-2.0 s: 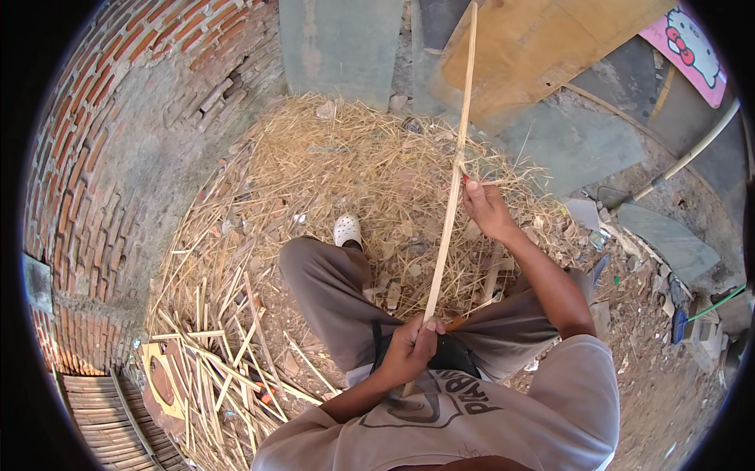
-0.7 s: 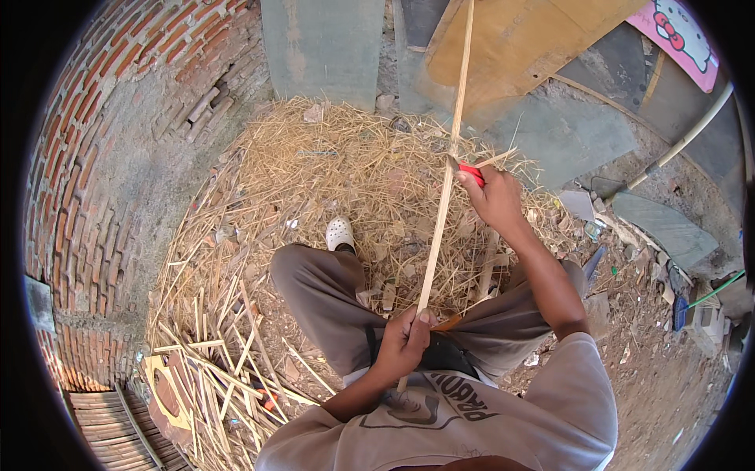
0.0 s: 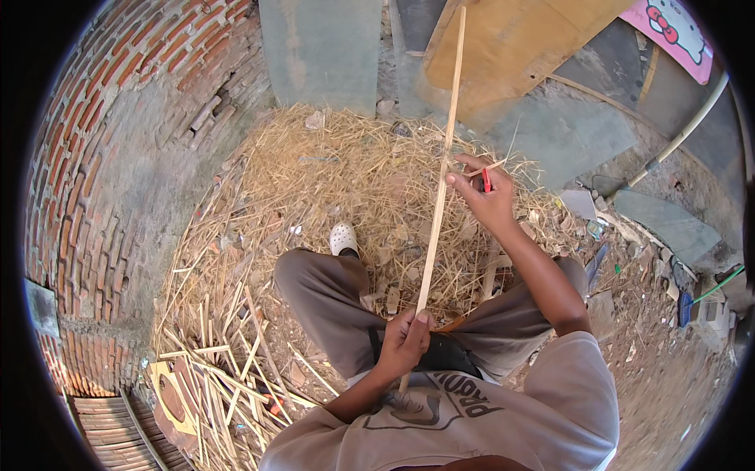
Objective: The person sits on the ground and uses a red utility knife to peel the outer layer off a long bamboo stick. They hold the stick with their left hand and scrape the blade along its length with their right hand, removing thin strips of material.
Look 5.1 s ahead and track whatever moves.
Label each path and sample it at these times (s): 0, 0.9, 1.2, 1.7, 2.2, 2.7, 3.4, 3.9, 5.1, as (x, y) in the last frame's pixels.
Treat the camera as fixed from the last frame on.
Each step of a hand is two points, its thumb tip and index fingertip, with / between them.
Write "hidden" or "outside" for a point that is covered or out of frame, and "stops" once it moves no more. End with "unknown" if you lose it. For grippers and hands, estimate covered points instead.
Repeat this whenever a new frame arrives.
long bamboo stick: (444, 185) (462, 179) (467, 176) (425, 177) (439, 171) (447, 197) (349, 171) (446, 168) (437, 216)
red utility knife: (486, 180) (504, 160) (488, 177) (473, 173) (466, 173) (473, 177) (493, 171) (468, 177) (459, 196)
thin bamboo sliver: (485, 170) (493, 142) hidden hidden hidden hidden hidden hidden hidden
left hand: (420, 313)/(431, 324) (427, 305)/(429, 308) (425, 302)/(425, 301) (413, 299)/(418, 307) (414, 297)/(417, 302) (403, 294)/(417, 304) (339, 296)/(361, 308) (414, 292)/(430, 309) (432, 301)/(422, 305)
right hand: (449, 178)/(457, 163) (478, 150)/(476, 163) (475, 156)/(477, 167) (454, 174)/(472, 163) (444, 177)/(448, 186) (467, 180)/(469, 179) (481, 180)/(494, 173) (438, 189)/(446, 197) (444, 202)/(468, 201)

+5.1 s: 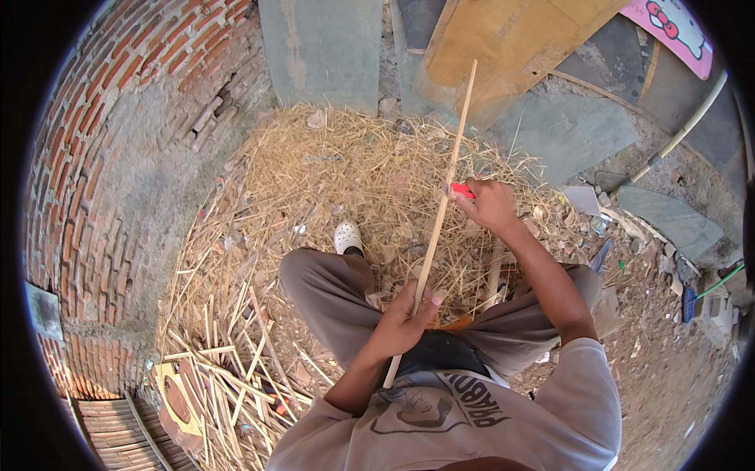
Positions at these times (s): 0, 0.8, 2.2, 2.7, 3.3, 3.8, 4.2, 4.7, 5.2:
long bamboo stick: (441, 212) (419, 198) (432, 201) (460, 184) (450, 207) (433, 186) (449, 203) (431, 182) (449, 193)
red utility knife: (462, 192) (462, 199) (532, 139) (484, 186) (473, 183) (464, 188) (468, 182) (509, 152) (466, 182)
left hand: (438, 297)/(429, 302) (394, 298)/(404, 313) (390, 314)/(390, 331) (415, 310)/(417, 332) (416, 313)/(414, 337) (406, 296)/(414, 323) (419, 309)/(420, 333) (398, 297)/(404, 323) (414, 304)/(415, 331)
right hand: (448, 198)/(472, 196) (451, 195)/(472, 193) (527, 125)/(540, 144) (466, 198)/(491, 186) (464, 192)/(490, 174) (451, 197)/(472, 188) (456, 192)/(481, 177) (491, 154)/(503, 163) (453, 186)/(477, 177)

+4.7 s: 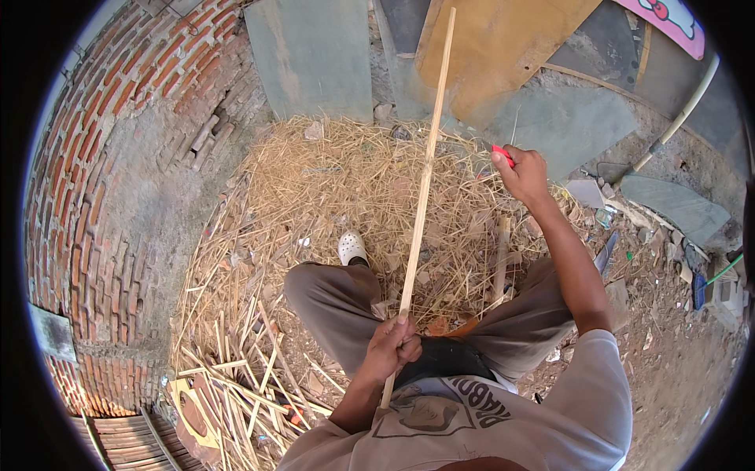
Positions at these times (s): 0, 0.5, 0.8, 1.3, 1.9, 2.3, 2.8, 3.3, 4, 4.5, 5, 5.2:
long bamboo stick: (425, 194) (443, 204) (434, 229) (432, 192) (423, 189) (439, 208) (433, 228) (439, 192) (427, 168) (357, 108) (391, 224) (405, 234)
red utility knife: (504, 155) (462, 190) (533, 137) (435, 260) (436, 233) (464, 185) (557, 124) (452, 206) (456, 188) (470, 185) (481, 161) (461, 188)
left hand: (397, 312)/(405, 336) (413, 317)/(416, 344) (401, 342)/(404, 368) (411, 304)/(427, 301) (416, 300)/(418, 295) (424, 320)/(427, 317) (397, 350)/(407, 353) (410, 326)/(418, 328) (423, 296)/(439, 309) (334, 236)/(305, 206) (376, 247)/(379, 253) (402, 252)/(413, 254)
right hand: (485, 159)/(499, 167) (448, 196)/(473, 184) (515, 130)/(527, 147) (426, 277)/(455, 248) (425, 254)/(456, 224) (446, 198)/(478, 190) (524, 105)/(531, 135) (437, 220)/(463, 201) (454, 186)/(446, 215) (443, 203)/(455, 206) (469, 173)/(476, 151) (442, 206)/(468, 186)

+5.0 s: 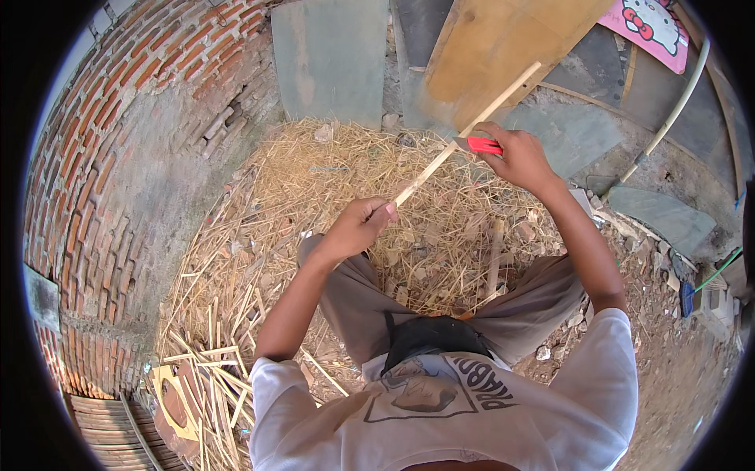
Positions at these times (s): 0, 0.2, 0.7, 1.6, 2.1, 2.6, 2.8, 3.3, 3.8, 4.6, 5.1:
long bamboo stick: (407, 193) (417, 206) (432, 196) (434, 206) (427, 213) (443, 259) (429, 230) (426, 225) (424, 227) (434, 259) (425, 230)
red utility knife: (483, 146) (466, 168) (449, 205) (449, 212) (444, 201) (497, 153) (452, 221) (441, 224) (443, 210) (541, 138) (443, 213)
left hand: (393, 211)/(394, 220) (413, 221)/(422, 225) (422, 242)/(428, 230) (426, 261)/(427, 244) (421, 266)/(420, 248) (424, 314)/(428, 304) (421, 283)/(423, 272) (418, 273)/(418, 257) (416, 274)/(415, 257) (413, 319)/(416, 309) (418, 276)/(418, 258)
right hand: (473, 155)/(479, 139) (450, 180)/(471, 169) (438, 216)/(463, 200) (437, 226)/(462, 212) (435, 216)/(460, 195) (482, 155)/(502, 163) (445, 227)/(469, 214) (434, 235)/(460, 219) (431, 228)/(458, 215) (533, 131)/(546, 154) (432, 227)/(457, 215)

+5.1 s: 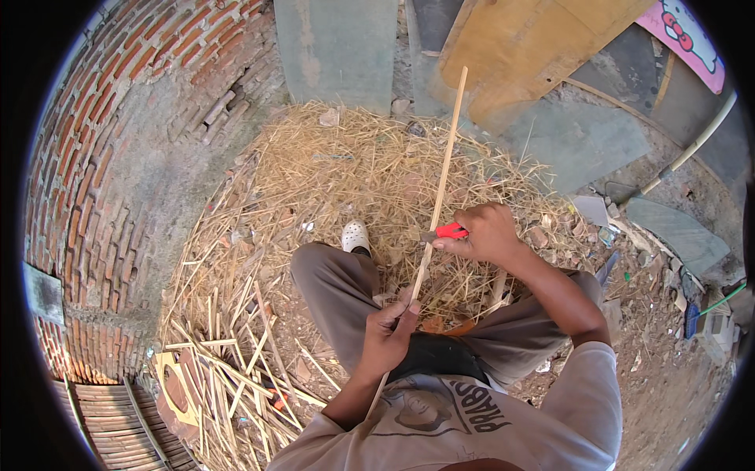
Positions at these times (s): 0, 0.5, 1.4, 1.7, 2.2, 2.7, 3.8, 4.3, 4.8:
long bamboo stick: (427, 253) (435, 261) (430, 252) (426, 257) (449, 283) (420, 254) (432, 272) (448, 313) (424, 264)
red utility knife: (449, 232) (466, 205) (449, 252) (447, 242) (505, 165) (442, 248) (471, 199) (549, 146) (445, 249)
left hand: (416, 306)/(417, 283) (423, 317)/(423, 294) (411, 311)/(412, 288) (413, 316)/(411, 292) (421, 342)/(423, 318) (403, 311)/(409, 282) (411, 326)/(417, 301) (410, 368)/(417, 345) (412, 311)/(413, 289)
right hand: (436, 248)/(466, 234) (451, 212)/(482, 203) (436, 262)/(467, 245) (434, 257)/(466, 242) (483, 171)/(509, 183) (431, 265)/(465, 246) (456, 206)/(483, 198) (541, 140)/(553, 162) (436, 258)/(469, 242)

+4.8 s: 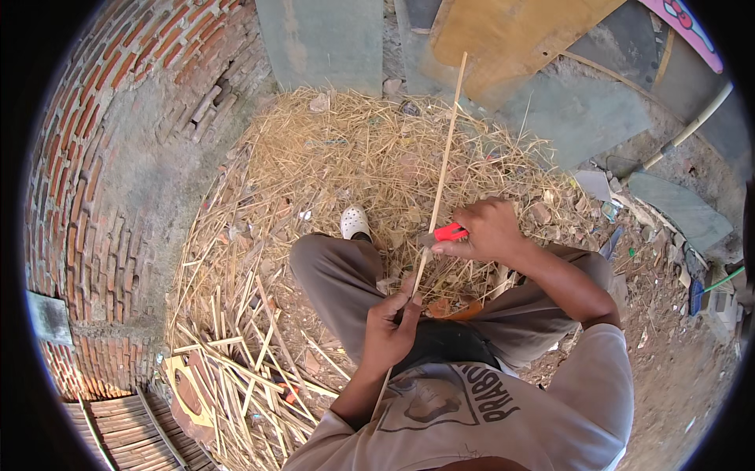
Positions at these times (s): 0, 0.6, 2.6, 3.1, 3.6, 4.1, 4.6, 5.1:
long bamboo stick: (427, 250) (452, 263) (434, 239) (446, 250) (433, 244) (435, 252) (441, 273) (427, 245)
red utility knife: (448, 233) (493, 150) (461, 217) (487, 161) (461, 210) (462, 201) (493, 165) (458, 216)
left hand: (418, 301)/(417, 277) (429, 331)/(433, 303) (416, 302)/(421, 280) (432, 316)/(433, 291) (420, 309)/(420, 285) (422, 317)/(424, 293) (419, 335)/(428, 316) (410, 302)/(422, 286)
right hand: (439, 243)/(472, 224) (480, 157)/(508, 165) (442, 240)/(474, 219) (469, 170)/(503, 173) (445, 231)/(481, 213) (449, 203)/(483, 194) (476, 171)/(501, 175) (440, 234)/(474, 216)

